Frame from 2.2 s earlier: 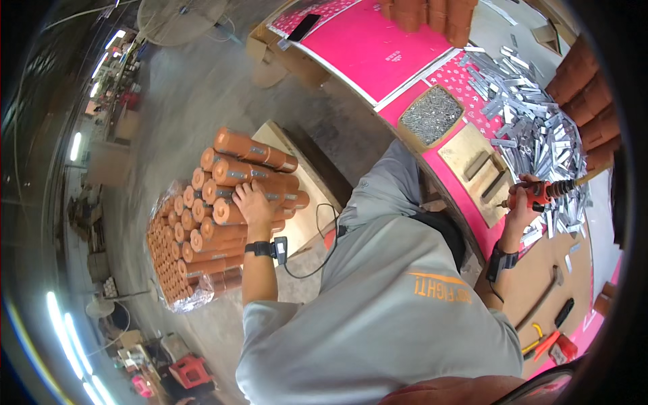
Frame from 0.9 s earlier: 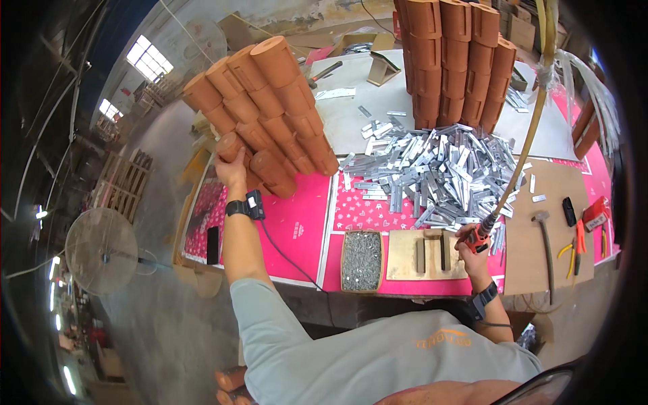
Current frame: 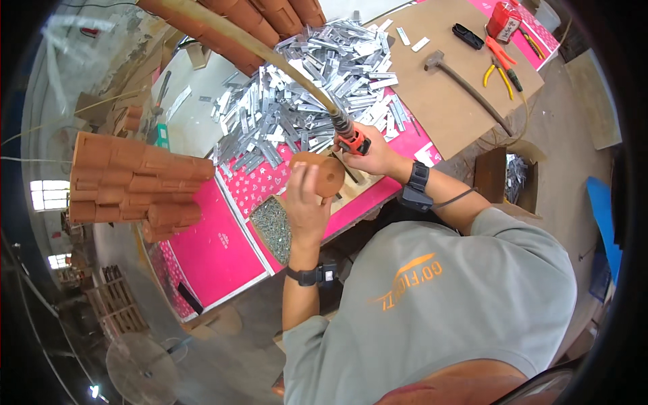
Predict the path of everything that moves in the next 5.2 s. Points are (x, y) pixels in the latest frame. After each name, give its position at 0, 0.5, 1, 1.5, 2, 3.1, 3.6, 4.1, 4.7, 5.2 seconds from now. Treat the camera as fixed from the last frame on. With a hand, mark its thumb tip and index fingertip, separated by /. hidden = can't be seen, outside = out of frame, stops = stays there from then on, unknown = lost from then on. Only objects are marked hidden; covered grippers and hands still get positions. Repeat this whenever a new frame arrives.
brown cylinder with centre hole: (318, 174) (340, 175) (343, 176) (337, 177) stops
flat metal strip: hidden hidden hidden (293, 132) (320, 143) (339, 169) (339, 175) stops
left hand: (324, 191)/(308, 166) (351, 200)/(320, 158) (349, 198)/(328, 149) (304, 147)/(293, 138) (316, 142)/(301, 129) (329, 160)/(318, 150) (302, 179)/(290, 171) (282, 227)/(275, 227) (274, 226)/(272, 227) (297, 210)/(294, 207)

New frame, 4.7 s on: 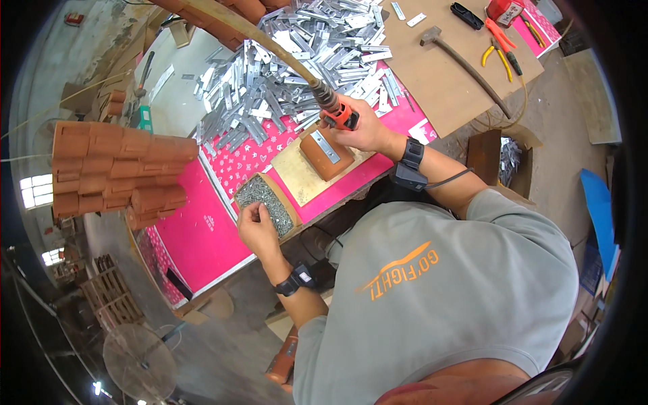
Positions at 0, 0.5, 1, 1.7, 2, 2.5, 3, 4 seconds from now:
orange pneumatic screwdriver: (340, 115) (346, 104) (347, 88) (344, 107) (326, 108) (324, 111) (320, 112) (334, 120)
small screw: hidden (289, 184) (334, 165) (342, 165) (333, 151) (332, 153) hidden hidden
left hand: (261, 205)/(259, 206) (284, 187)/(281, 185) (331, 169)/(332, 164) (343, 171)/(338, 168) (334, 159)/(329, 155) (334, 157)/(328, 153) (350, 163)/(310, 141) (362, 159)/(302, 140)
right hand: (336, 134)/(325, 119) (337, 129)/(325, 110) (328, 124)/(310, 103) (328, 144)/(310, 122) (314, 137)/(300, 117) (313, 137)/(298, 116) (312, 139)/(296, 118) (317, 147)/(308, 134)

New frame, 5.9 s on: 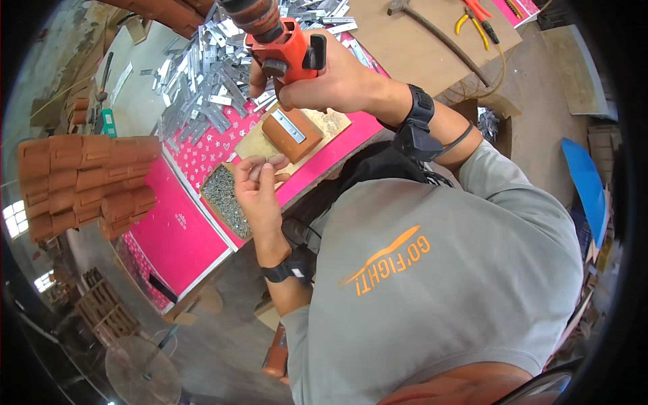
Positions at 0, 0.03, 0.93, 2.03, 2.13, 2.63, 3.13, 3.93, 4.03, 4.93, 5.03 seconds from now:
orange pneumatic screwdriver: (281, 56) (282, 53) (269, 62) (267, 60) (266, 64) (271, 74) (275, 72) (305, 96) (305, 101) stops
flat metal strip: (289, 127) (289, 127) (289, 127) (289, 127) (289, 127) (272, 124) (264, 125) (270, 139) (271, 140) hidden hidden
small screw: (266, 162) (267, 159) (293, 143) (282, 116) (283, 117) hidden hidden hidden hidden hidden hidden
left hand: (263, 165)/(261, 161) (266, 163)/(264, 157) (295, 146)/(292, 142) (286, 120)/(281, 115) (287, 122)/(280, 116) (325, 139)/(262, 116) (331, 138)/(264, 114) (305, 151)/(260, 118) (304, 154)/(260, 119) (226, 121)/(207, 121) (228, 119)/(209, 119)
right hand: (284, 98)/(257, 79) (283, 98)/(256, 79) (257, 115)/(232, 92) (257, 92)/(238, 77) (256, 95)/(239, 80) (257, 104)/(243, 90) (262, 105)/(252, 97) (301, 117)/(285, 104) (302, 121)/(285, 109) stops

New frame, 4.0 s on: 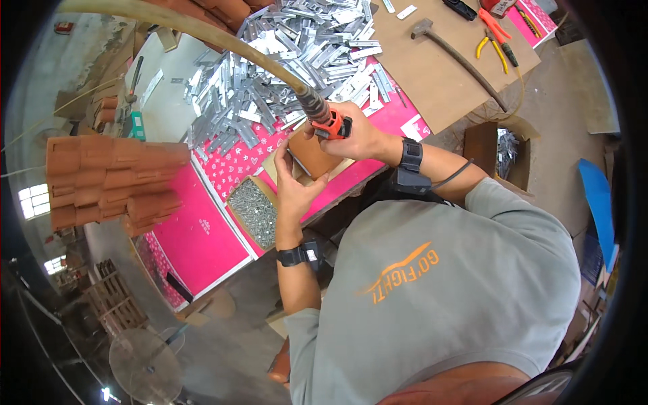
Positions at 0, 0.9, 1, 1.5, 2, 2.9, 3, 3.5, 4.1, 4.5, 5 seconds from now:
orange pneumatic screwdriver: (330, 125) (335, 125) (333, 129) (328, 128) (326, 127) (325, 125) (324, 125) (327, 123) (328, 123) (333, 120) (354, 99)
flat metal strip: hidden (242, 131) (244, 130) (239, 144) (289, 133) (302, 136) (307, 142) (313, 150) (314, 153) (321, 155) (324, 145)
left hand: (327, 174)/(287, 138) (254, 136)/(236, 133) (256, 134)/(238, 131) (232, 134)/(235, 136) (281, 120)/(277, 116) (303, 127)/(295, 120) (307, 133)/(300, 126) (313, 149)/(296, 134) (313, 149)/(299, 134) (311, 133)/(303, 131) (317, 135)/(303, 133)
right hand: (326, 144)/(312, 131) (326, 144)/(315, 131) (325, 145)/(315, 133) (325, 145)/(314, 131) (324, 144)/(312, 130) (321, 143)/(307, 124) (322, 144)/(308, 126) (324, 144)/(309, 129) (325, 143)/(311, 128) (326, 142)/(313, 128) (332, 131)/(317, 117)

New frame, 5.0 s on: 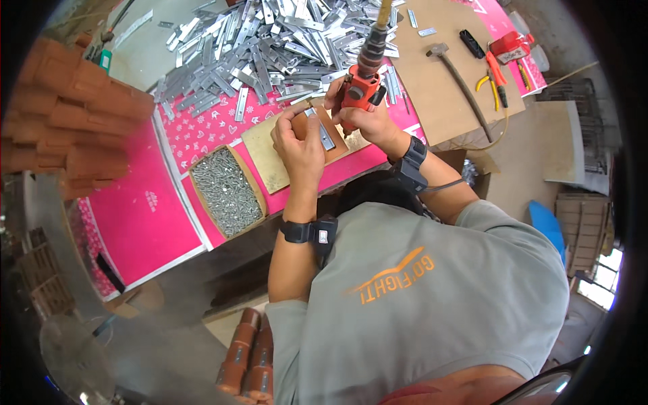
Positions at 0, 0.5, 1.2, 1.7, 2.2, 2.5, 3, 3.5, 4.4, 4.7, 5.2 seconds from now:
orange pneumatic screwdriver: (360, 91) (374, 86) (252, 72) (252, 72) (252, 72) (252, 72) (252, 72) (252, 72) (318, 41) (363, 76) (342, 88)
brown cylinder with centre hole: (321, 134) (328, 149) (354, 177) (360, 184) (355, 173) (348, 169) (317, 138) (333, 138) (328, 139) (330, 138) (338, 138)
flat metal strip: (320, 130) (343, 152) (367, 187) (368, 195) (362, 184) (351, 177) (313, 133) (325, 132) stops
left hand: (317, 116)/(299, 111) (354, 155)/(330, 136) (359, 182)/(321, 146) (359, 188)/(318, 149) (355, 184)/(314, 141) (351, 176)/(313, 138) (323, 145)/(280, 116) (337, 161)/(297, 110) (336, 161)/(307, 109) (332, 160)/(306, 108) (331, 162)/(291, 108)
right hand: (343, 113)/(332, 94) (346, 106)/(343, 85) (367, 168)/(360, 125) (360, 193)/(350, 147) (350, 184)/(349, 141) (342, 170)/(339, 129) (279, 104)/(277, 44) (242, 110)/(225, 76) (305, 73)/(308, 55) (355, 106)/(345, 88) (353, 122)/(319, 95)

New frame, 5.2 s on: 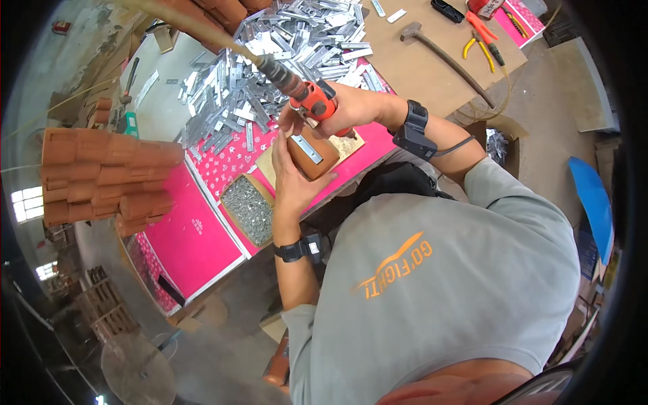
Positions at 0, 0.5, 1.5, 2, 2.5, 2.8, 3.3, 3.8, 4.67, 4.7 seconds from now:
orange pneumatic screwdriver: (317, 104) (336, 122) (351, 111) (322, 95) (319, 101) (322, 102) (324, 108) (304, 104) (309, 109) (309, 111)
small screw: hidden hidden (278, 183) (318, 164) (322, 165) (322, 164) (324, 161) (318, 148) hidden hidden
left hand: (330, 169)/(283, 132) (260, 203)/(254, 200) (276, 187)/(275, 178) (315, 171)/(314, 166) (321, 169)/(318, 165) (322, 168)/(318, 165) (325, 166)/(319, 161) (318, 154)/(313, 151) (341, 160)/(291, 141) (341, 160)/(291, 141)
right hand: (321, 136)/(288, 122) (337, 151)/(323, 144) (333, 142)/(323, 132) (284, 124)/(279, 115) (279, 134)/(274, 122) (279, 136)/(276, 122) (283, 140)/(278, 128) (274, 131)/(270, 117) (277, 139)/(275, 127) (278, 141)/(276, 128)

